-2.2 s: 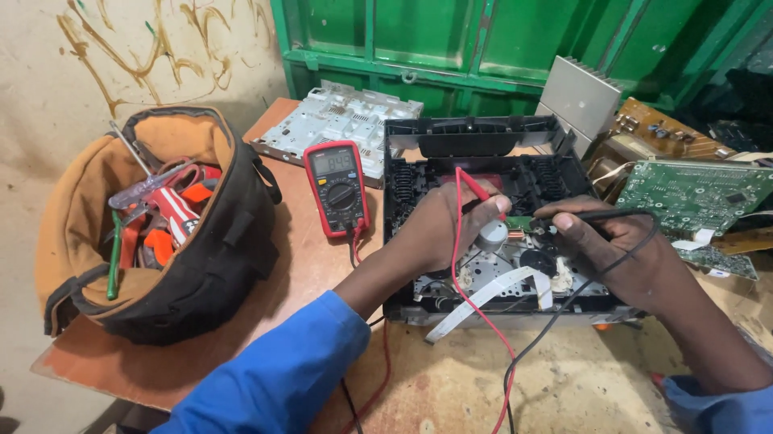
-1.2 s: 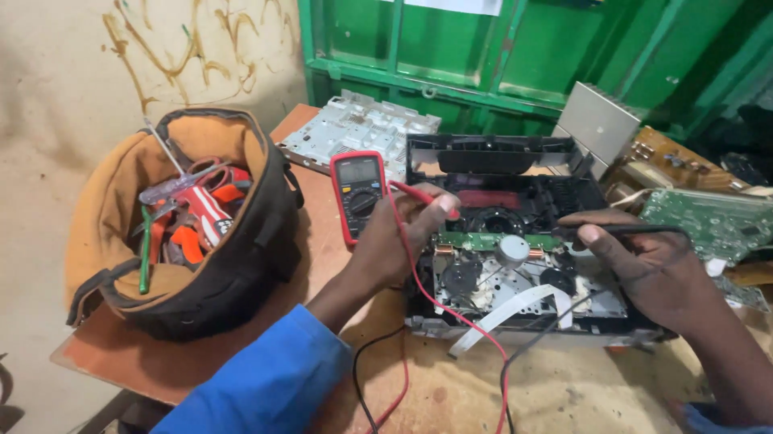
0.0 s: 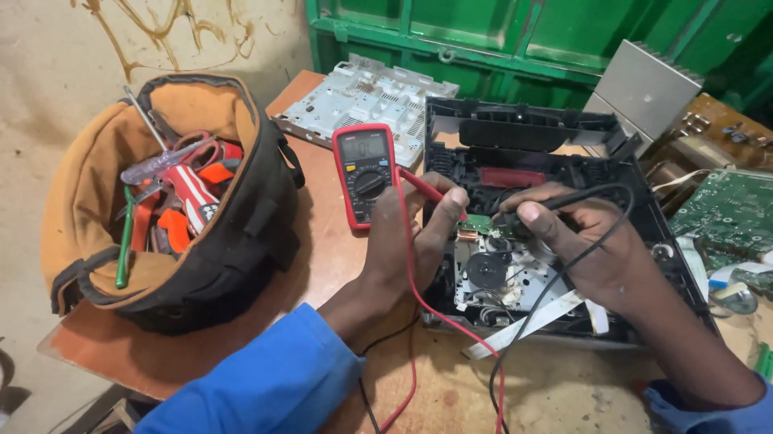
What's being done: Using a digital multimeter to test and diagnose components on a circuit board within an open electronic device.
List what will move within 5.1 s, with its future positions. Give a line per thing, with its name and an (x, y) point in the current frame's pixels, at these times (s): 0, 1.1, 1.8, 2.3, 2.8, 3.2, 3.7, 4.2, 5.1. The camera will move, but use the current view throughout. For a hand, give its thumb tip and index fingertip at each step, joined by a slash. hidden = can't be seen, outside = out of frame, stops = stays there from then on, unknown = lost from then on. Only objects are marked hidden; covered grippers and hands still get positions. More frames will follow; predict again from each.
black multimeter probe: (551, 204) (543, 211) (542, 212) (541, 212) (541, 212) (541, 212) (540, 212) (542, 212) (619, 183)
right hand: (526, 209)/(506, 213) (517, 217)/(492, 221) (517, 216)/(491, 218) (516, 216)/(493, 218) (517, 217)/(494, 216) (516, 216)/(494, 216) (515, 218)/(495, 217) (516, 216)/(494, 215) (592, 183)/(566, 204)

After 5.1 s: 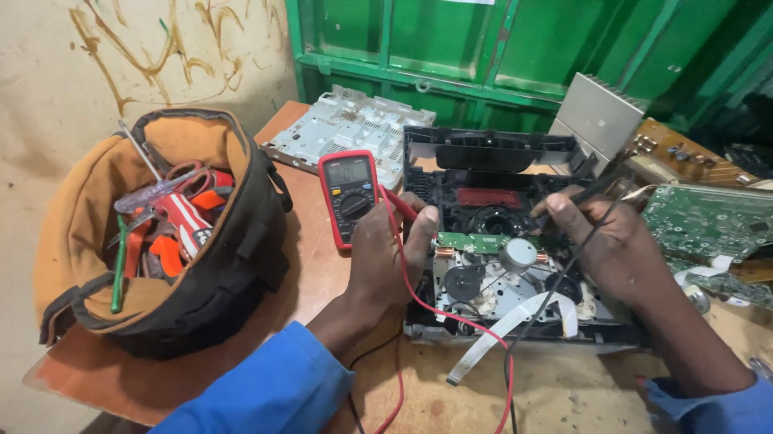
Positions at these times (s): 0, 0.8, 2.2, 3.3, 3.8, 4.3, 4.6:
black multimeter probe: (577, 199) (559, 211) (551, 209) (547, 215) stops
right hand: (554, 200)/(534, 219) (535, 214)/(516, 228) (524, 212)/(502, 222) (521, 208)/(501, 215) (520, 207)/(500, 214) (520, 213)/(499, 221) (520, 207)/(499, 214)

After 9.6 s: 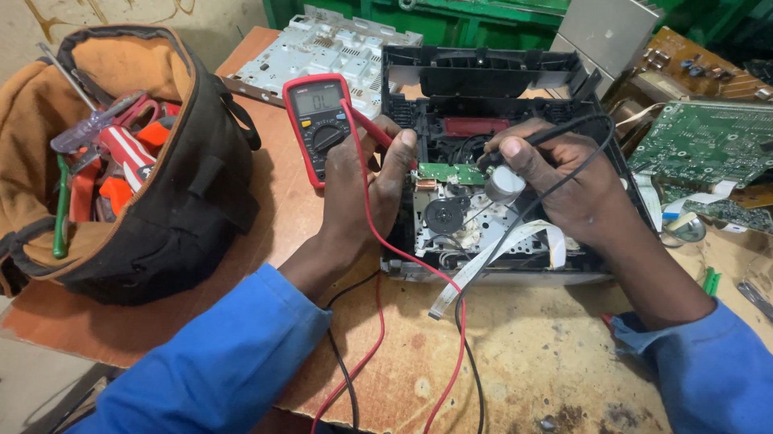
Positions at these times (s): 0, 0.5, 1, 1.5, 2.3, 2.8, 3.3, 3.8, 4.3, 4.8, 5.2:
black multimeter probe: (535, 140) (536, 139) (536, 139) (539, 136) (540, 136) (543, 136) (643, 109) (690, 188) (687, 189) (670, 203) (692, 197)
right hand: (506, 142)/(488, 153) (505, 142)/(488, 154) (505, 142)/(488, 155) (511, 137)/(492, 154) (508, 139)/(492, 154) (511, 138)/(495, 152) (617, 103)/(585, 118) (657, 178)/(619, 189) (666, 173)/(614, 186) (634, 193)/(605, 206) (659, 183)/(628, 209)

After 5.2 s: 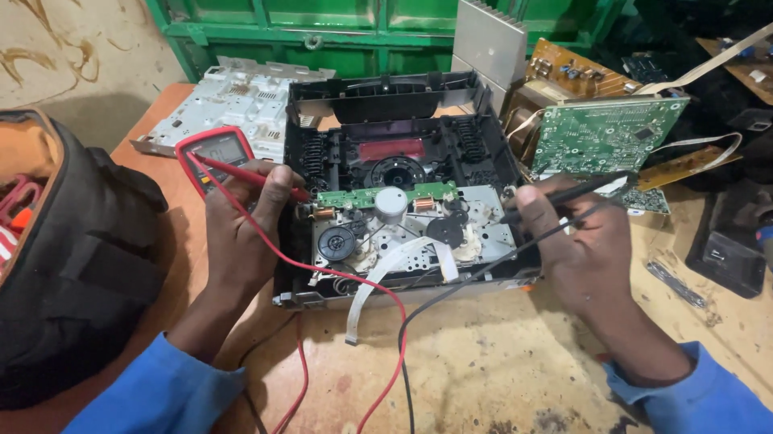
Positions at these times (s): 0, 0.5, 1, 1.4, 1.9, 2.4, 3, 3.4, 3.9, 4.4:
red multimeter probe: (251, 177) (257, 180) (256, 181) (255, 180) (258, 182) (256, 178) (259, 179) (264, 182) stops
black multimeter probe: (558, 198) (559, 192) (558, 188) (554, 187) (556, 186) (552, 187) (556, 185) (557, 185) (557, 186) (524, 198)
left hand: (284, 168)/(302, 186) (292, 172)/(305, 192) (291, 172)/(302, 195) (289, 173)/(304, 201) (289, 173)/(303, 199) (287, 171)/(299, 187) (293, 172)/(302, 195) (295, 172)/(307, 189) (299, 175)/(308, 192) (299, 177)/(306, 189)
right hand: (527, 189)/(511, 216) (525, 185)/(525, 223) (519, 187)/(522, 225) (518, 187)/(523, 225) (518, 189)/(518, 219) (514, 190)/(514, 218) (514, 189)/(512, 213) (513, 189)/(510, 215) (514, 188)/(514, 210) (502, 199)/(498, 182)

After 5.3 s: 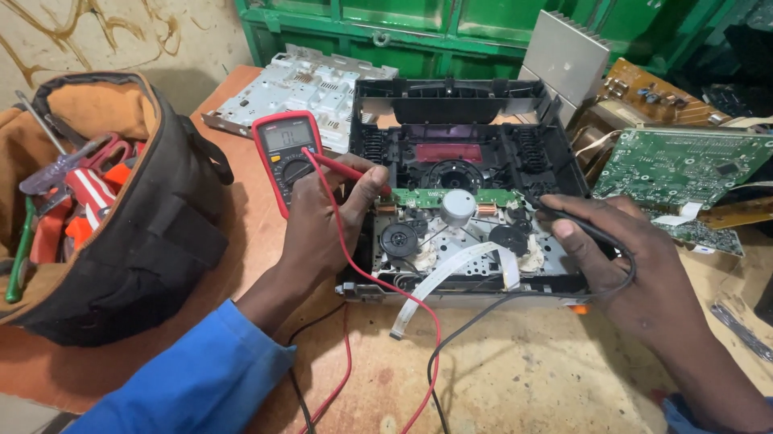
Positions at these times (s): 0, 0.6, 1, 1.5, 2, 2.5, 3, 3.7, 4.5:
red multimeter probe: (348, 172) (348, 171) (347, 171) (347, 172) (348, 172) (348, 172) (337, 171) (328, 174) (323, 175)
black multimeter probe: (575, 221) (575, 223) (574, 224) (575, 225) (574, 225) (574, 224) (599, 226) (407, 231) (436, 257)
left hand: (384, 169)/(386, 188) (383, 170)/(385, 188) (384, 169)/(384, 186) (383, 169)/(385, 189) (384, 170)/(386, 190) (384, 170)/(383, 188) (373, 165)/(384, 179) (347, 164)/(367, 179) (342, 161)/(367, 180)
right hand: (564, 227)/(546, 198) (563, 228)/(546, 199) (562, 227)/(544, 200) (565, 230)/(545, 201) (563, 229)/(543, 199) (563, 228)/(544, 200) (582, 225)/(561, 184) (401, 249)/(397, 243) (419, 271)/(418, 261)

